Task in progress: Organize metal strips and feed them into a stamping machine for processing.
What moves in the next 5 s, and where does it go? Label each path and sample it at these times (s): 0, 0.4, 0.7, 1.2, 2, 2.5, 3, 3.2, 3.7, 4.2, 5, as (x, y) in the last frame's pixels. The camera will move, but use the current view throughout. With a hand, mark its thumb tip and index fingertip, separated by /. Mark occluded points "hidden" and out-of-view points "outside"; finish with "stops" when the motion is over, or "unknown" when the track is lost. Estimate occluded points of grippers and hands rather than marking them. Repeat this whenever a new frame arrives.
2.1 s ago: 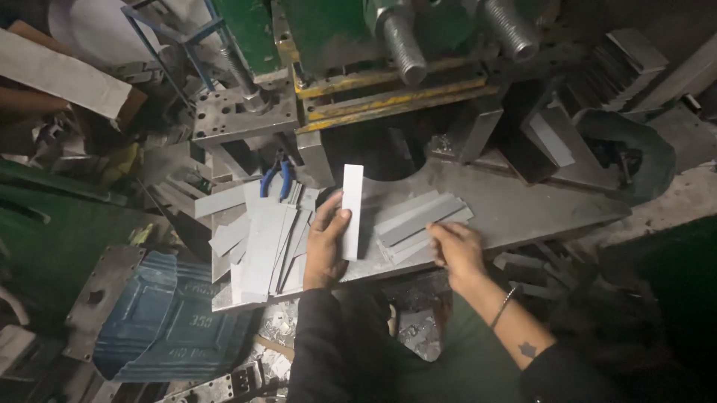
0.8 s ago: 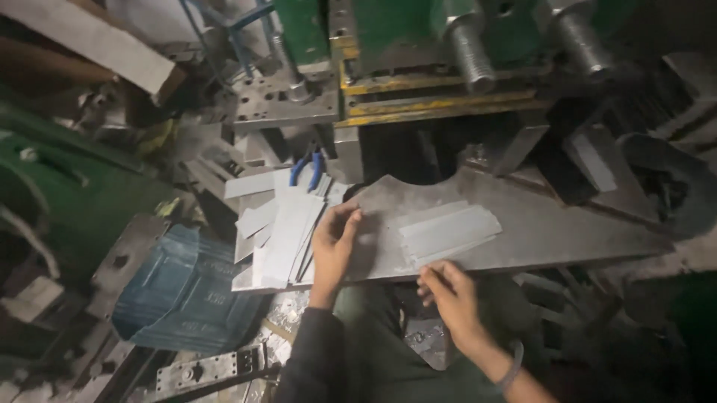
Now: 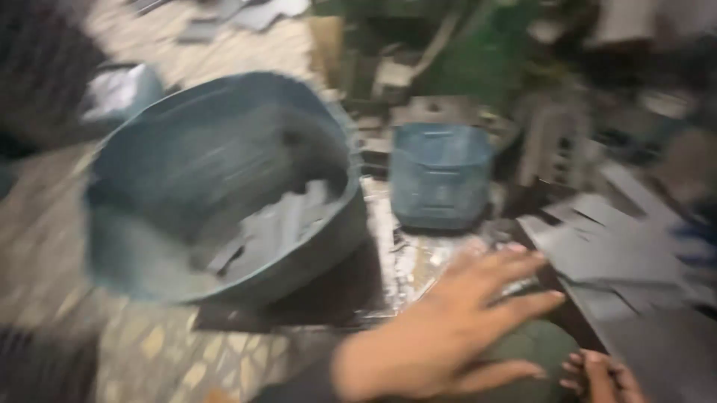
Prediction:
large blue plastic bin: (230, 196) (256, 235) (255, 251) (250, 258) (238, 259) (241, 260) (243, 264) (234, 267) stops
left hand: (526, 368)/(553, 294) (354, 361)/(331, 340) (314, 343)/(304, 347) (301, 249)/(286, 243) (287, 241)/(287, 236) (285, 261)/(281, 256) (298, 254)/(294, 249) (282, 260)/(283, 259) (291, 272)/(286, 261) (312, 266)/(308, 223) (307, 242)/(309, 235)
right hand: (595, 361)/(587, 356) (372, 345)/(361, 270) (366, 319)/(352, 311) (371, 328)/(347, 317) (358, 323)/(338, 316) (359, 326)/(341, 316) (360, 327)/(344, 322) (355, 325)/(341, 323) (360, 324)/(345, 322) (367, 323)/(343, 321) (369, 327)/(346, 324)

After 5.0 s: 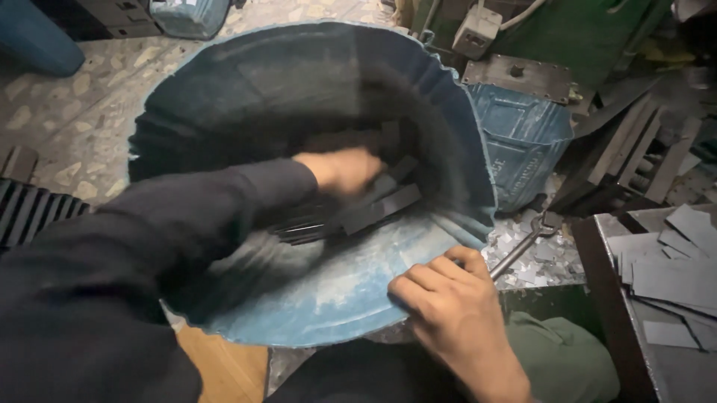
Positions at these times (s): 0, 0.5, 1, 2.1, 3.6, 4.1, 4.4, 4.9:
large blue plastic bin: (314, 185) (306, 179) (310, 183) (308, 183) (304, 178) (305, 178) (299, 181) (300, 186)
left hand: (366, 188)/(370, 182) (381, 210)/(383, 198) (353, 201)/(353, 200) (342, 217)/(339, 220) (330, 230)/(333, 195) (339, 213)/(337, 192) (340, 221)/(340, 200) (365, 221)/(352, 199)
right hand: (417, 299)/(398, 286) (407, 297)/(388, 284) (406, 298)/(389, 282) (408, 305)/(391, 285) (403, 292)/(390, 284) (403, 292)/(389, 286) (395, 294)/(384, 287) (403, 303)/(389, 294)

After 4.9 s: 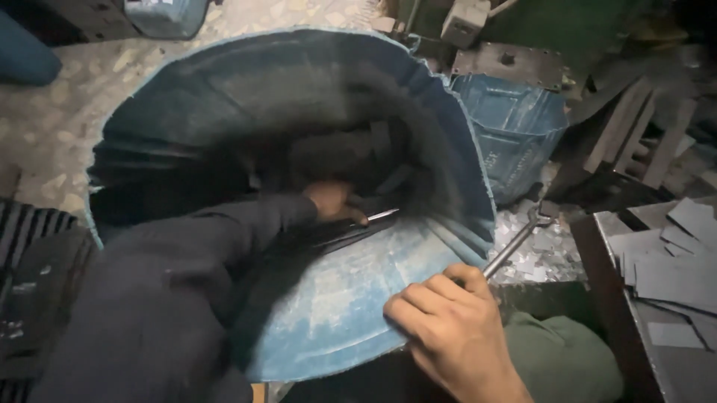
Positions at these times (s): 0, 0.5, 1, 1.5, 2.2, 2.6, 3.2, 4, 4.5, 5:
large blue plastic bin: (294, 201) (282, 207) (295, 200) (295, 200) (295, 204) (289, 206) (317, 203) (354, 206) stops
thick bundle of metal strips: (341, 226) (344, 225) (341, 227) (351, 223) (360, 230) (365, 223) (348, 193) hidden hidden hidden
left hand: (363, 224)/(348, 201) (357, 221)/(351, 207) (364, 216)/(349, 198) (352, 228)/(347, 213) (356, 255)/(364, 223) (362, 244)/(361, 218) (348, 192)/(352, 170) unknown
right hand: (408, 319)/(394, 311) (399, 315)/(391, 310) (406, 317)/(389, 313) (408, 312)/(393, 317) (403, 320)/(393, 323) (407, 324)/(397, 324) (416, 324)/(402, 315) outside outside outside

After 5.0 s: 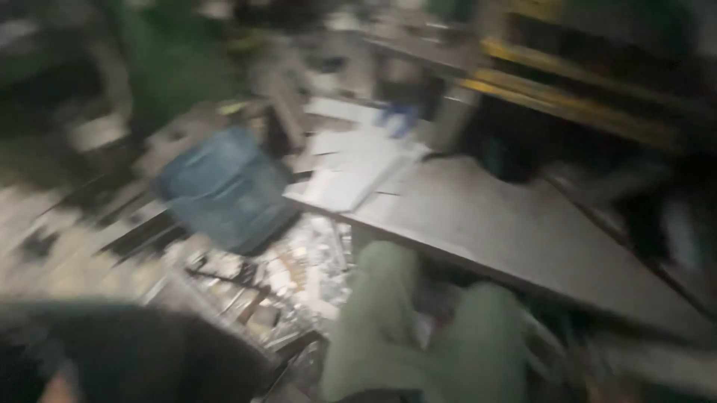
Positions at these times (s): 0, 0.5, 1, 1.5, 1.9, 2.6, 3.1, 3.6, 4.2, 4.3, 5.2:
large blue plastic bin: (123, 356) (123, 356) outside outside outside outside outside outside outside stops
thick bundle of metal strips: hidden (139, 365) (152, 356) (180, 342) (185, 336) (184, 336) (165, 341) outside outside outside (265, 274)
single metal strip: hidden hidden hidden hidden hidden hidden hidden hidden outside outside (418, 169)
left hand: (124, 341)/(128, 326) (147, 337)/(132, 318) (159, 363)/(142, 333) (194, 367)/(171, 345) (190, 351)/(170, 347) (195, 353)/(169, 335) (167, 369)/(148, 350) outside outside outside (238, 267)/(252, 238)
right hand: (549, 321)/(556, 303) (465, 231)/(457, 214) (459, 204)/(446, 186) outside outside outside outside outside (150, 363)/(71, 344) (148, 360)/(71, 338) (450, 248)/(445, 233)

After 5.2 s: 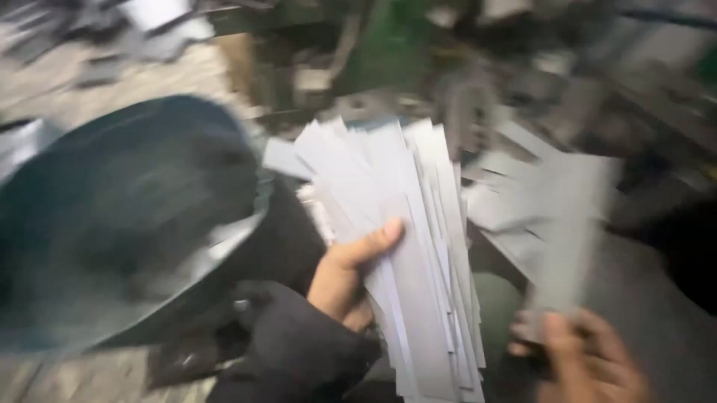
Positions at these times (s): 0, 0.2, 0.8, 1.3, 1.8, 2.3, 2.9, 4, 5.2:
thick bundle of metal strips: (398, 252) (470, 315) (495, 391) (482, 388) (671, 370) (665, 384) (656, 370) (634, 360) (633, 360)
single metal strip: (571, 241) (540, 333) hidden hidden hidden hidden hidden hidden hidden
left hand: (389, 235)/(398, 215) (485, 313)/(467, 282) (528, 400)/(507, 375) outside/(494, 380) outside/(682, 376) (641, 369)/(677, 369) (647, 363)/(691, 353) (615, 383)/(677, 341) (570, 345)/(596, 273)
right hand: (560, 336)/(562, 318) (548, 401)/(539, 372) outside outside outside outside outside outside/(700, 388) outside

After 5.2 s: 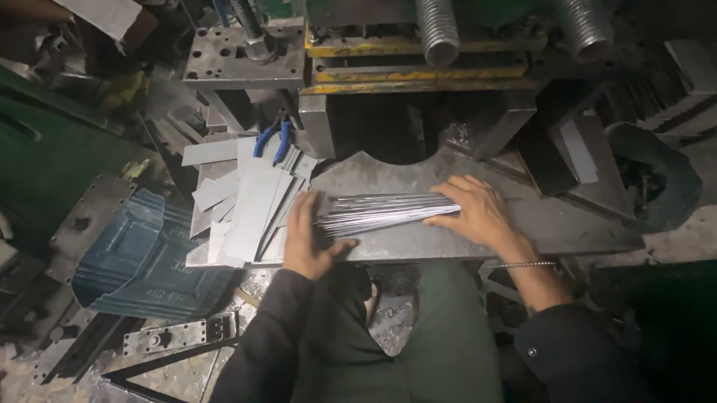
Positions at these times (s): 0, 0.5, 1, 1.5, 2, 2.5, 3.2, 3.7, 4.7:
thick bundle of metal strips: (387, 212) (403, 210) (423, 206) (414, 201) (414, 203) (411, 206) (410, 210) (411, 212) (404, 214)
left hand: (356, 244)/(314, 189) (379, 231)/(364, 201) (385, 226)/(365, 197) (395, 229)/(374, 178) (403, 237)/(369, 173) (402, 235)/(385, 183) (391, 179)/(377, 157) (387, 173)/(388, 163) (341, 217)/(345, 209)
right hand: (428, 224)/(432, 195) (438, 230)/(440, 190) (465, 232)/(485, 170) (431, 234)/(454, 167) (428, 228)/(447, 167) (424, 230)/(428, 178) (423, 232)/(430, 197) (425, 233)/(432, 197) (424, 232)/(438, 179)

